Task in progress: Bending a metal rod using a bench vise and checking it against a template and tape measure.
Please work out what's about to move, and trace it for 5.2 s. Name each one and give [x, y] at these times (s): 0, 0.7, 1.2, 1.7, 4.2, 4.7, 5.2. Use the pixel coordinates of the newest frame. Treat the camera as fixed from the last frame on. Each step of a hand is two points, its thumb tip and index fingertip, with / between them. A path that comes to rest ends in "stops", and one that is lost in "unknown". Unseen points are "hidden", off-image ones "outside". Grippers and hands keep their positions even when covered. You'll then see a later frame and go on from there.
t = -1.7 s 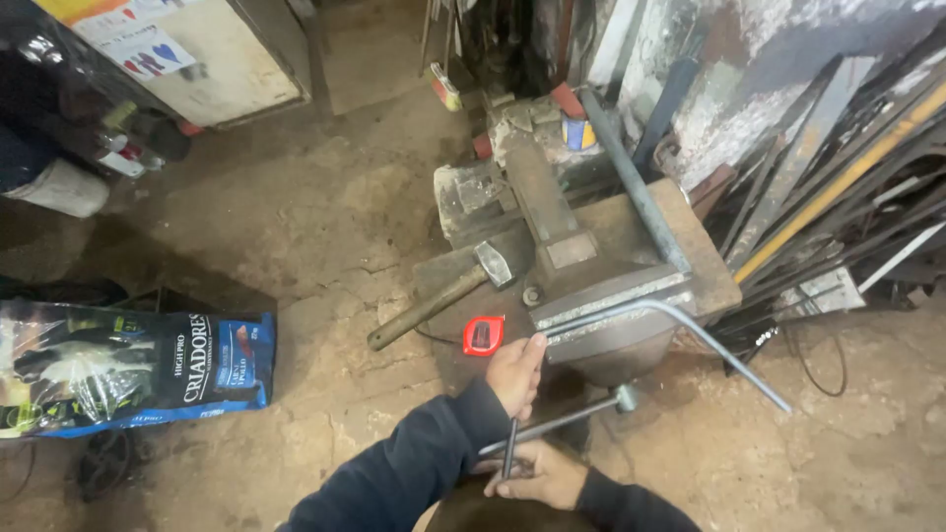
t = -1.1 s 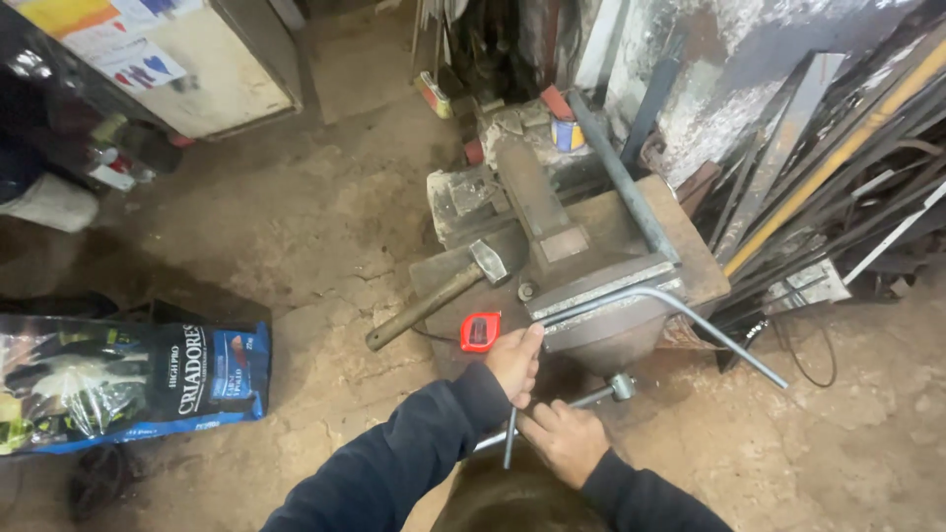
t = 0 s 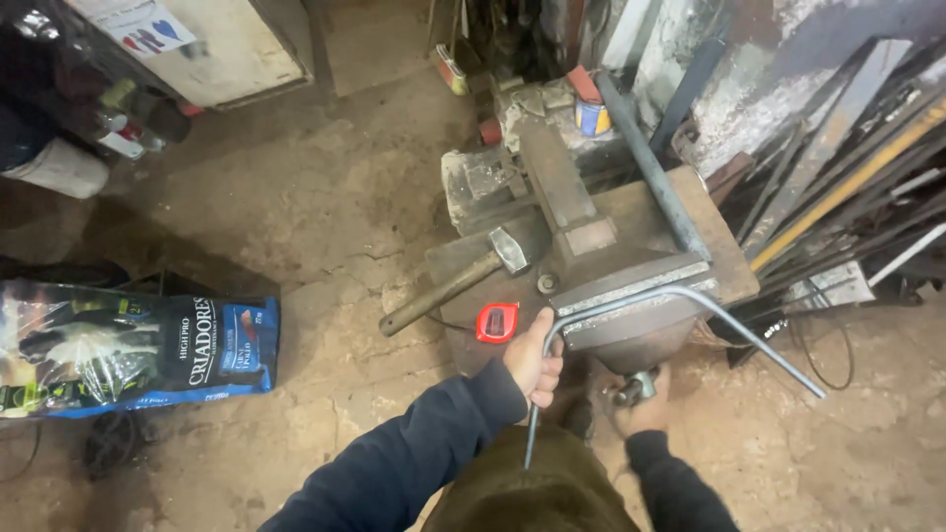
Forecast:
bent metal rod: [621, 303] [628, 280] [620, 275] [585, 299] [794, 165] stops
gray metal pipe: [652, 167] [652, 167] [652, 167] [632, 169] [693, 346] [736, 434] [730, 474]
steel vise handle: [636, 390] [659, 376] [606, 371] [701, 311] stops
left hand: [543, 306]/[555, 348] [562, 315]/[558, 343] [548, 318]/[545, 344] [517, 301]/[521, 341] unknown
right hand: [627, 389]/[665, 353] [671, 351]/[672, 342] [676, 393]/[680, 390] [655, 250]/[680, 250] [647, 465]/[657, 452] [683, 507]/[686, 500] [725, 531]/[734, 513]

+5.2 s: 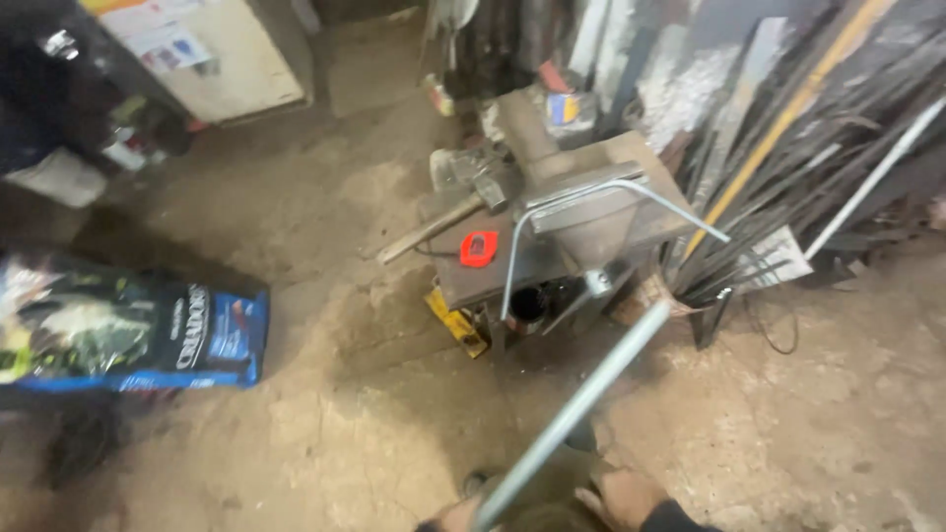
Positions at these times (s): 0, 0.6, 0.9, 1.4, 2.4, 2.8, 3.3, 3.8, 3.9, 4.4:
bent metal rod: [576, 195] [576, 195] [576, 195] [576, 195] [547, 124] [554, 119] [581, 71] [679, 171] [688, 210] [765, 354]
gray metal pipe: [569, 418] [651, 208] [652, 156] [583, 44] [583, 44] [583, 44] [583, 44] hidden hidden hidden
steel vise handle: [573, 306] [573, 306] [573, 306] [570, 274] [614, 193] [538, 271] [538, 271] [538, 271] hidden hidden
left hand: [517, 517]/[511, 499] [557, 396]/[554, 400] [492, 405]/[496, 407] [504, 215]/[515, 228] [485, 186]/[488, 205] [498, 183]/[500, 201] [518, 152]/[517, 172] [635, 223]/[625, 217] [643, 243]/[638, 240] [779, 391]/[731, 392]
right hand: [588, 494]/[600, 483] [662, 318]/[676, 298] [660, 250]/[678, 236] [524, 344]/[528, 334] [675, 162]/[659, 167] [578, 281]/[569, 278] [683, 298]/[698, 288] [663, 283]/[725, 274] [658, 290]/[704, 289] [709, 384]/[701, 403]

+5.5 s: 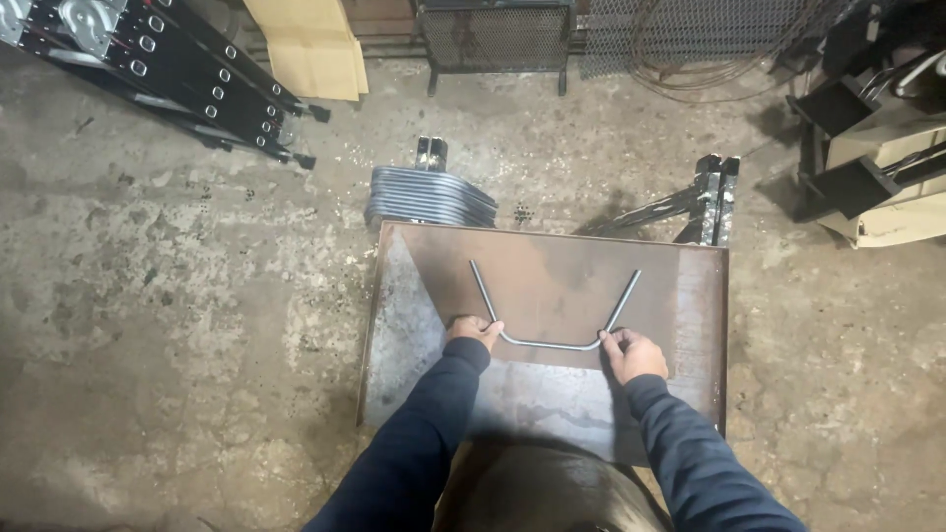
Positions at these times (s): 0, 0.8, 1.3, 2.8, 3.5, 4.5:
bent metal rod: [550, 344] [554, 346] [556, 341] [552, 440] [554, 439] [560, 440]
left hand: [502, 325]/[491, 335] [505, 324]/[493, 332] [505, 320]/[494, 331] [499, 408]/[489, 416] [500, 408]/[480, 414] [502, 404]/[482, 400]
right hand: [601, 336]/[609, 344] [605, 336]/[614, 344] [607, 332]/[615, 343] [603, 424]/[622, 431] [611, 420]/[635, 435] [616, 421]/[641, 435]

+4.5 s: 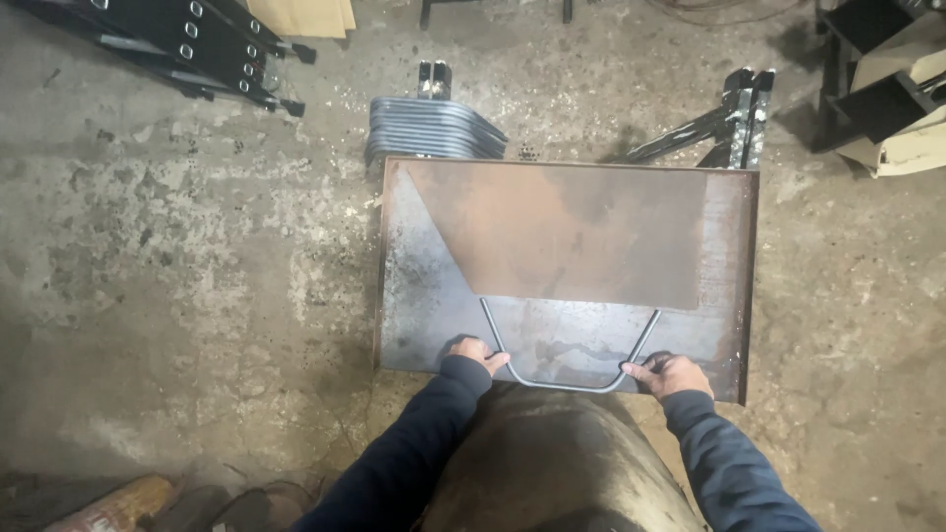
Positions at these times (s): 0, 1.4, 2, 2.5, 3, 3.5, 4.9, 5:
bent metal rod: [566, 387] [569, 388] [561, 365] [572, 370] [549, 441] outside outside outside
left hand: [507, 357]/[486, 354] [507, 365]/[492, 362] [505, 331]/[486, 350] [513, 337]/[496, 341] outside outside outside outside
right hand: [622, 366]/[646, 378] [626, 367]/[650, 380] [644, 373]/[666, 377] [623, 359]/[639, 364] [543, 359]/[545, 359] [453, 499]/[460, 491] outside outside

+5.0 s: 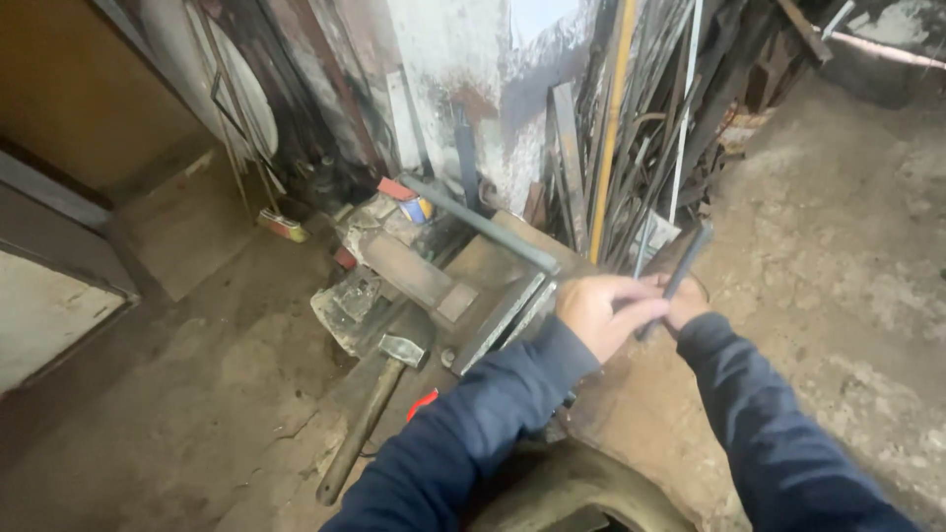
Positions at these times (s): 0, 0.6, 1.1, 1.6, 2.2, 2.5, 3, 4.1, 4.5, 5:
bent metal rod: [650, 321] [648, 322] [640, 324] [629, 298] [557, 315] [553, 304] [563, 307] [558, 335] [556, 307] [524, 294]
wooden-handled hammer: [370, 417] [370, 417] [370, 417] [370, 417] [370, 417] [370, 417] [370, 417] [370, 417] [415, 360] [380, 377]
steel vise handle: [589, 389] [589, 389] [589, 389] [589, 389] [589, 389] [609, 343] [600, 400] [634, 353] [613, 303] [559, 312]
left hand: [661, 308]/[656, 298] [656, 308]/[654, 297] [646, 308]/[641, 297] [618, 321]/[617, 313] [515, 350]/[520, 386] [515, 353]/[526, 385] [524, 354]/[536, 385] [541, 381]/[534, 393] [456, 408]/[410, 383] [397, 433]/[390, 403]
right hand: [640, 292]/[634, 291] [633, 291]/[629, 294] [628, 296]/[623, 297] [635, 275]/[632, 277] [596, 265]/[605, 260] [632, 310]/[631, 312] [583, 460]/[586, 448] [660, 261]/[662, 264] [633, 308]/[643, 268] [439, 349]/[455, 357]

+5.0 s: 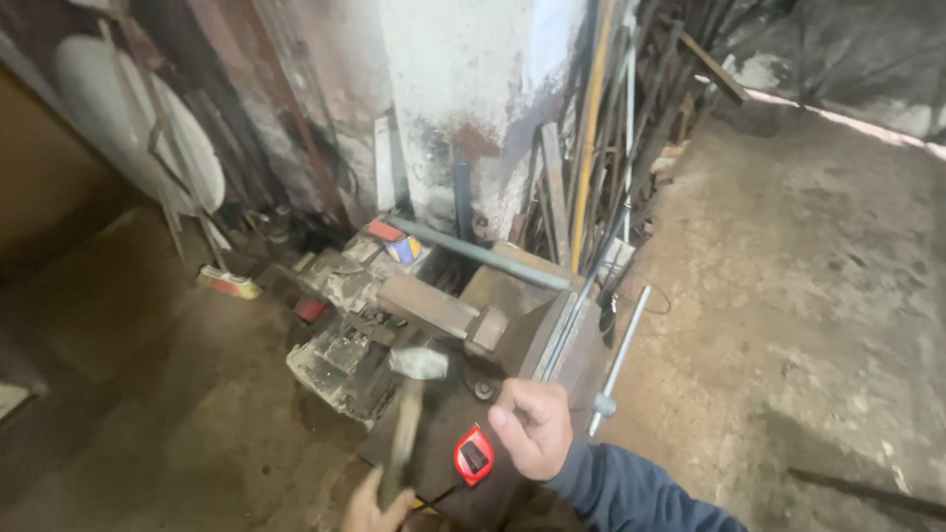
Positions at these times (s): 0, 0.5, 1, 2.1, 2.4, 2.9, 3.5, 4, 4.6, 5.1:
bent metal rod: [563, 337] [539, 337] [553, 335] [491, 287] [534, 401] [657, 472] [746, 498] [758, 510] outside outside
wooden-handled hammer: [404, 429] [500, 270] [402, 454] [370, 320] hidden hidden hidden hidden hidden hidden
left hand: [410, 483]/[398, 448] [499, 328]/[484, 282] [414, 505]/[396, 471] [492, 372]/[472, 369] [503, 324]/[498, 319] [714, 402]/[708, 403] [828, 473]/[817, 458] [839, 484]/[821, 463] outside/[901, 521] outside
right hand: [494, 406]/[507, 413] [482, 403]/[500, 425] [494, 406]/[500, 409] [503, 501]/[519, 476] [621, 419]/[623, 402] outside outside outside outside outside

